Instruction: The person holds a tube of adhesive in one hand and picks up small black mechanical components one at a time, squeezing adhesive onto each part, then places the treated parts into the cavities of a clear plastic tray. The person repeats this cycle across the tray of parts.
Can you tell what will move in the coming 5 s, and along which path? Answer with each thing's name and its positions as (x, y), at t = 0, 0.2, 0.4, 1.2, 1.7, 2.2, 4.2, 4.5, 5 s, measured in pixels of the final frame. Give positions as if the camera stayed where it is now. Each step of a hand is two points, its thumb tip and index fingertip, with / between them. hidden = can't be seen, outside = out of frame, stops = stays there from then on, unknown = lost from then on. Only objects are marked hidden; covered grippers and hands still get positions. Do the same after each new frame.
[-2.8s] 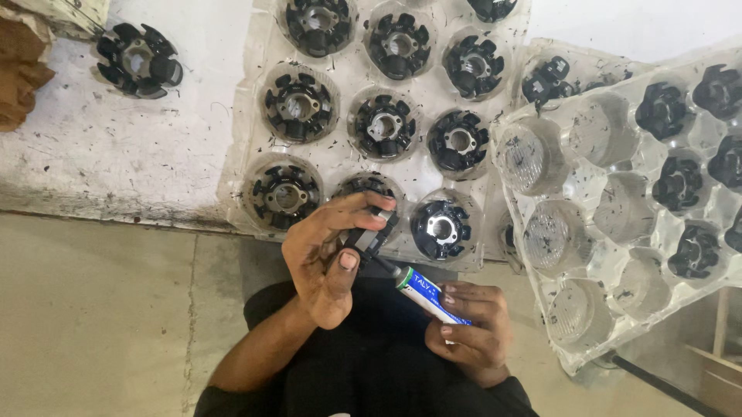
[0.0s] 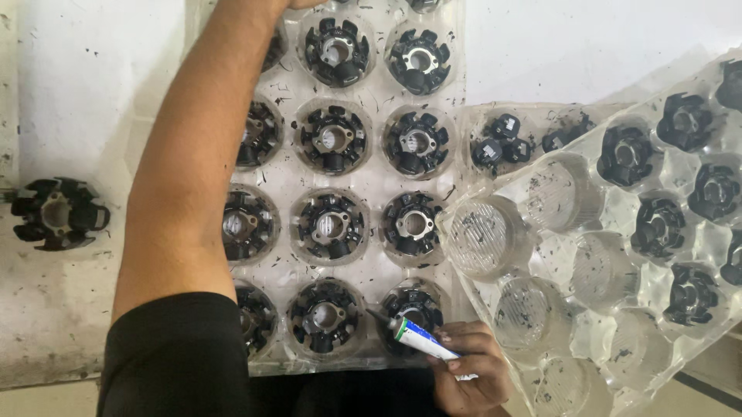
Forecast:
blue and white adhesive tube: (427, 342) (430, 338) (448, 341) (424, 359) (414, 366) (422, 367) (447, 344) (419, 352) (408, 351)
black round stator core: hidden hidden (320, 23) (313, 342) (317, 362) (322, 347) hidden hidden hidden
right hand: (428, 349)/(457, 364) (432, 345)/(462, 360) (455, 347)/(486, 358) (423, 357)/(465, 382) (421, 367)/(449, 398) (432, 367)/(456, 396) (447, 345)/(485, 372) (424, 358)/(449, 377) (421, 366)/(440, 380)

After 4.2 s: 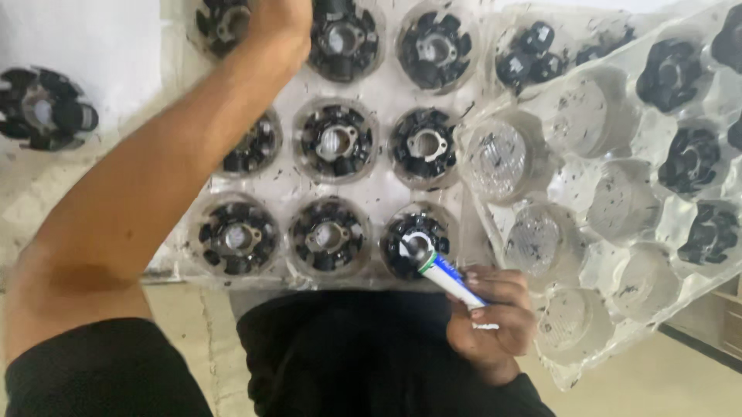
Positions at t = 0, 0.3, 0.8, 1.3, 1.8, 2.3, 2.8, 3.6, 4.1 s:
blue and white adhesive tube: (451, 281) (421, 289) (410, 288) (446, 313) (430, 285) (408, 296) (411, 315) (422, 313) (426, 305)
black round stator core: hidden hidden hidden outside (286, 219) (306, 259) (324, 295) (329, 274) (336, 258)
right hand: (450, 283)/(488, 309) (426, 295)/(450, 313) (422, 303)/(441, 315) (442, 317)/(480, 336) (436, 295)/(473, 300) (409, 300)/(439, 331) (414, 323)/(436, 349) (424, 317)/(445, 345) (423, 309)/(457, 336)

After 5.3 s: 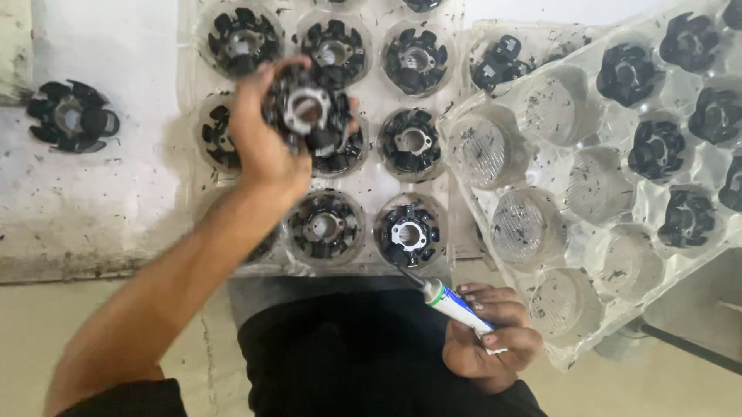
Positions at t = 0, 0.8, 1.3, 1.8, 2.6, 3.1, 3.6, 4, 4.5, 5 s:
blue and white adhesive tube: (457, 309) (444, 335) (591, 354) outside (721, 118) (671, 130) (629, 159) (647, 153) (554, 207) (407, 263)
clear plastic tray partly filled with stators: (647, 160) (647, 160) (647, 160) (640, 142) (483, 98) (434, 73) (415, 49) (419, 50) (384, 38) (351, 46)
right hand: (462, 318)/(497, 335) (447, 340)/(481, 357) (590, 360)/(596, 371) outside (679, 100)/(695, 109) (631, 119)/(636, 117) (597, 153)/(608, 140) (613, 150)/(623, 126) (525, 199)/(550, 185) (384, 255)/(415, 237)

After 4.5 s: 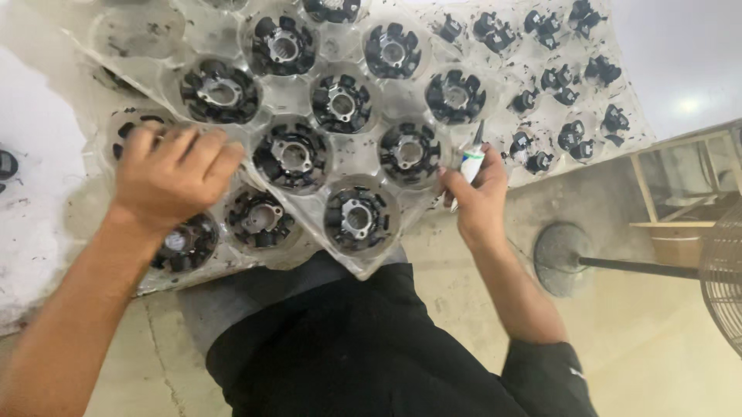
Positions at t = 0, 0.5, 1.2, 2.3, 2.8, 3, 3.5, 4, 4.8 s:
blue and white adhesive tube: (468, 171) (354, 256) (425, 250) (387, 223) (390, 224) (391, 228) (372, 272) (268, 298) (302, 291)
clear plastic tray partly filled with stators: (278, 49) (242, 56) (242, 46) (217, 64) (217, 60) (259, 62) (245, 72) stops
left hand: (235, 138)/(233, 137) (109, 95)/(128, 100) (153, 213)/(109, 192) (72, 240)/(51, 215) (84, 213)/(76, 204) unknown
right hand: (443, 170)/(460, 153) (330, 253)/(356, 229) (397, 244)/(412, 224) (366, 216)/(378, 200) (370, 218)/(383, 198) (370, 227)/(384, 199) (358, 273)/(383, 236) (473, 201)/(486, 181) (460, 186)/(472, 171)

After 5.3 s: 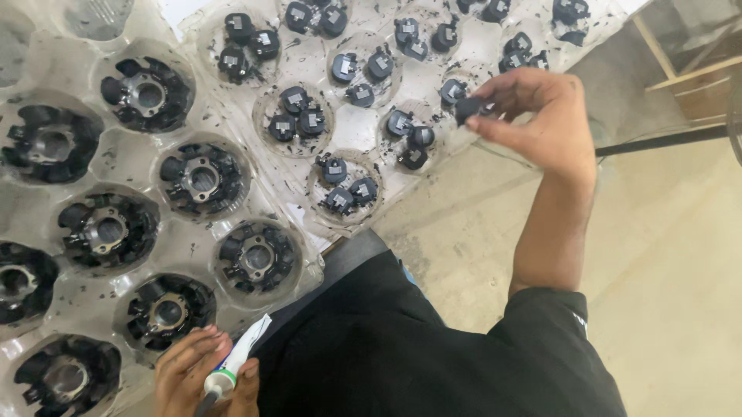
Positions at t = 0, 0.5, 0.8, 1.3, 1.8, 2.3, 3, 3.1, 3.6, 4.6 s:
blue and white adhesive tube: (234, 361) (240, 354) (238, 356) (241, 355) (248, 358) (273, 362) (225, 395) (222, 394) (222, 376) (221, 371)
clear plastic tray of small black caps: (408, 51) (408, 51) (408, 51) (408, 51) (408, 51) (408, 51) (408, 51) (408, 51) (407, 49) (489, 13)
small black plastic cap: (471, 110) hidden hidden hidden (481, 82) (481, 82) (481, 82) (481, 82) (481, 82) hidden
small black plastic cap: hidden hidden hidden hidden (535, 59) (444, 212) hidden hidden hidden hidden
left hand: (252, 356)/(226, 343) (259, 349)/(240, 326) (256, 347)/(234, 329) (257, 350)/(235, 336) (263, 358)/(243, 341) (292, 358)/(265, 344) (249, 379)/(216, 373) (245, 378)/(212, 373) (242, 364)/(218, 358) (238, 359)/(217, 354)
right hand: (474, 121)/(481, 94) (489, 75)/(493, 65) (479, 90)/(478, 54) (480, 83)/(461, 56) (533, 72)/(524, 60) (417, 198)/(419, 191) (287, 166)/(268, 154) (277, 150)/(254, 137) (282, 166)/(253, 136) (373, 51)/(343, 29)

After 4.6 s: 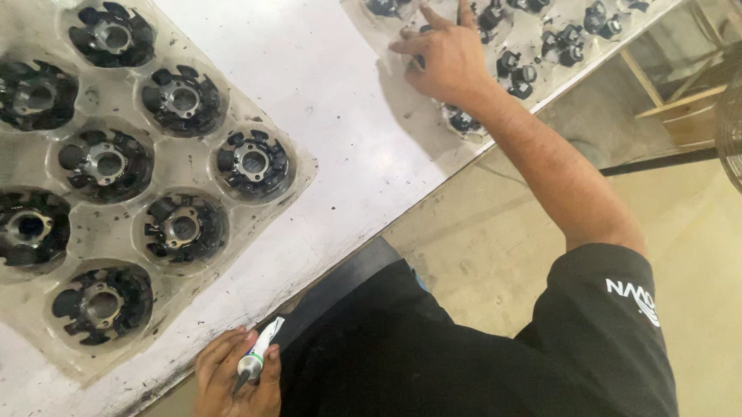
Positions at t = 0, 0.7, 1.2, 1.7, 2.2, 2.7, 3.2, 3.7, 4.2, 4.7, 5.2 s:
blue and white adhesive tube: (257, 353) (249, 341) (242, 328) (210, 326) (117, 394) (132, 385) (134, 385) stops
clear plastic tray of small black caps: (516, 29) outside outside outside stops
left hand: (273, 344)/(255, 337) (266, 331)/(244, 323) (259, 312)/(233, 305) (229, 304)/(197, 301) (97, 384)/(97, 377) (125, 368)/(111, 366) (129, 368)/(120, 369) (128, 365)/(116, 366) stops

